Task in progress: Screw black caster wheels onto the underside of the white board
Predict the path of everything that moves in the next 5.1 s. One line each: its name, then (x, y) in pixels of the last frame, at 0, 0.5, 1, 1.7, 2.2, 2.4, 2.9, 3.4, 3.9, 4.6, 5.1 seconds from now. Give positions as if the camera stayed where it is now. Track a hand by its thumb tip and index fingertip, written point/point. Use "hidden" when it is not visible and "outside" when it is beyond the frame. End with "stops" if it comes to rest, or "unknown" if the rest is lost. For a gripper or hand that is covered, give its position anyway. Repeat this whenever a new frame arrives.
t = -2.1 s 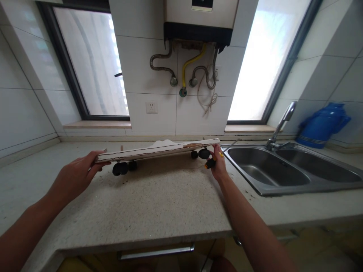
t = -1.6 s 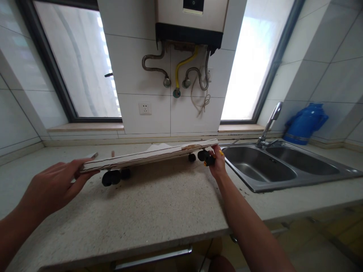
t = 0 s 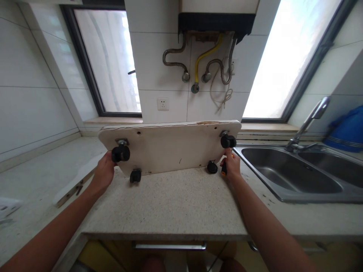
white board with black caster wheels: (171, 147) (172, 147) (169, 148) (169, 149) (169, 149) (169, 149) (169, 149) (171, 149) (175, 152) (193, 158) (196, 151)
yellow and black screwdriver: (226, 165) (228, 161) (229, 158) (228, 158) (228, 158) (228, 159) (231, 158) (230, 158) (233, 157) (215, 172) (216, 171)
left hand: (117, 149)/(120, 155) (125, 157)/(132, 160) (121, 157)/(127, 162) (121, 157)/(126, 164) (121, 158)/(125, 163) (121, 158)/(125, 163) (119, 159)/(123, 164) (122, 161)/(127, 166) (139, 172)/(141, 166) (193, 201)/(188, 186) (208, 183)/(198, 172)
right hand: (224, 147)/(222, 152) (224, 148)/(222, 153) (223, 148)/(222, 153) (221, 148)/(221, 153) (221, 149)/(221, 153) (222, 149)/(221, 153) (224, 148)/(222, 153) (221, 151)/(222, 154) (224, 150)/(227, 152) (204, 157)/(205, 158) (209, 157)/(209, 158)

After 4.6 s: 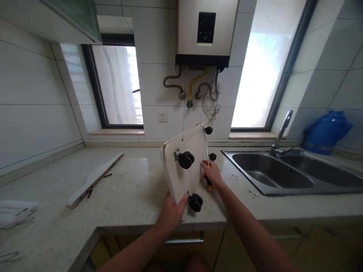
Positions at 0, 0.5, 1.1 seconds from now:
white board with black caster wheels: (189, 162) (192, 155) (197, 153)
left hand: (191, 193)/(186, 184) (202, 180)/(194, 173) (177, 133)/(191, 135)
right hand: (199, 162)/(200, 163) (203, 161)/(203, 163) (207, 159)/(208, 160)

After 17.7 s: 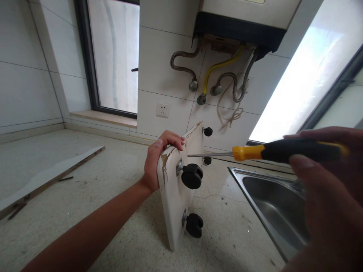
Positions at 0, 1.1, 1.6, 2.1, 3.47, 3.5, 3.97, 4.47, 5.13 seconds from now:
yellow and black screwdriver: hidden (256, 152) (254, 160) hidden hidden hidden (255, 160) (252, 156) (252, 157)

